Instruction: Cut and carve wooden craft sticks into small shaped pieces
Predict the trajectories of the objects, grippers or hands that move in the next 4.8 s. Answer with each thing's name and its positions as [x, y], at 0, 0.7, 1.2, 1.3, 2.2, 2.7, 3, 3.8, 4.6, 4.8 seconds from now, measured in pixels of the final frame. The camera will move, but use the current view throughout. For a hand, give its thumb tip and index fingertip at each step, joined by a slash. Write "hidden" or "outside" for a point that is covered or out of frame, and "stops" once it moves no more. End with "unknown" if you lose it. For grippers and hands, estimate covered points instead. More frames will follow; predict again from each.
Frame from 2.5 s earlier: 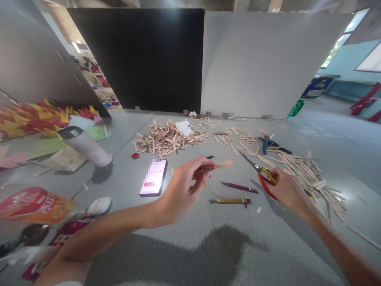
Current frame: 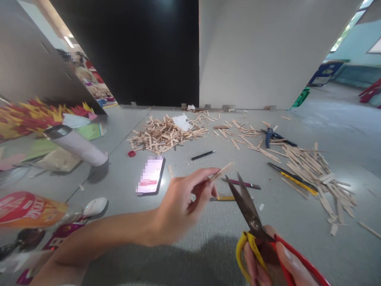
wooden craft stick: [221, 172] [221, 176] [213, 173] [213, 174] [208, 170] [213, 175] [214, 176] [213, 176] [210, 175] [211, 173]
left hand: [209, 183]/[220, 175] [217, 178]/[211, 181] [215, 175]/[201, 177] [215, 178]/[200, 179] [222, 178]/[215, 172] [226, 189]/[225, 175] [224, 193]/[226, 178] [223, 193]/[224, 177] [226, 194]/[216, 180] [226, 192]/[219, 177]

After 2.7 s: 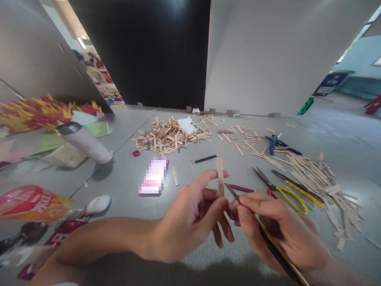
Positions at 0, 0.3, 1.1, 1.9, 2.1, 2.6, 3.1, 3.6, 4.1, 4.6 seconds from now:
wooden craft stick: [221, 180] [221, 181] [220, 181] [217, 180] [218, 177] [227, 179] [230, 181] [223, 165] [222, 165] [224, 162]
slim yellow craft knife: hidden hidden hidden hidden hidden hidden hidden [246, 234] [236, 218] [236, 218]
left hand: [235, 195]/[232, 180] [233, 199]/[233, 183] [231, 198]/[231, 182] [234, 199]/[223, 185] [233, 198]/[226, 182] [225, 194]/[236, 187] [216, 195]/[233, 186] [214, 172]/[218, 177] stops
right hand: [238, 206]/[233, 208] [237, 206]/[231, 212] [235, 210]/[224, 214] [229, 210]/[219, 209] [230, 207]/[218, 204] [243, 203]/[234, 206] [239, 189]/[243, 211] [242, 198]/[229, 201] [282, 193]/[279, 200] unknown

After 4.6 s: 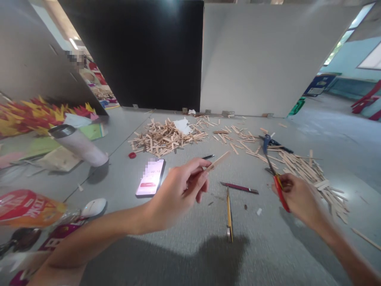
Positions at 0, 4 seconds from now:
wooden craft stick: [217, 161] [231, 185]
left hand: [208, 173]/[214, 176] [217, 189]/[219, 196]

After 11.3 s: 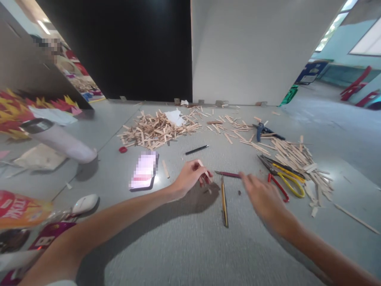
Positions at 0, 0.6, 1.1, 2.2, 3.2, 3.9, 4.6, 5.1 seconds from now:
slim yellow craft knife: [224, 203] [225, 177] [217, 174] [220, 179] stops
left hand: [211, 167]/[204, 173] [212, 171]/[201, 163] [210, 170]/[208, 174] [206, 177]/[210, 171] [210, 166]/[208, 168] stops

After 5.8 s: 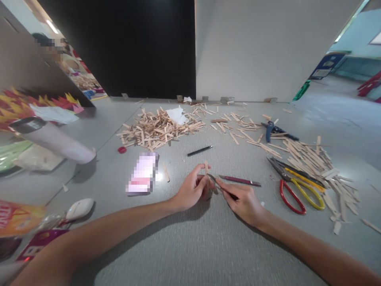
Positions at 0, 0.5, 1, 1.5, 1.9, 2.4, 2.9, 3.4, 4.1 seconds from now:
wooden craft stick: [207, 170] [208, 169] [211, 172] [218, 178] [220, 184] [221, 183] [220, 181] [219, 183] [219, 185]
slim yellow craft knife: [228, 191] [228, 190] [231, 187] [239, 179] [234, 183] [234, 183] [232, 184] stops
left hand: [215, 173]/[211, 171] [216, 174]/[215, 167] [210, 170]/[208, 182] [213, 180]/[212, 184] [214, 181]/[214, 188] [212, 182]/[216, 186] [216, 180]/[215, 184] [215, 181]/[216, 187] [213, 181]/[213, 187]
right hand: [222, 189]/[212, 180] [224, 189]/[212, 180] [228, 184]/[217, 175] [228, 180]/[225, 174] [226, 182]/[224, 186] [227, 181]/[225, 186] [226, 182]/[226, 190] [224, 184]/[224, 192] [225, 185]/[223, 191]

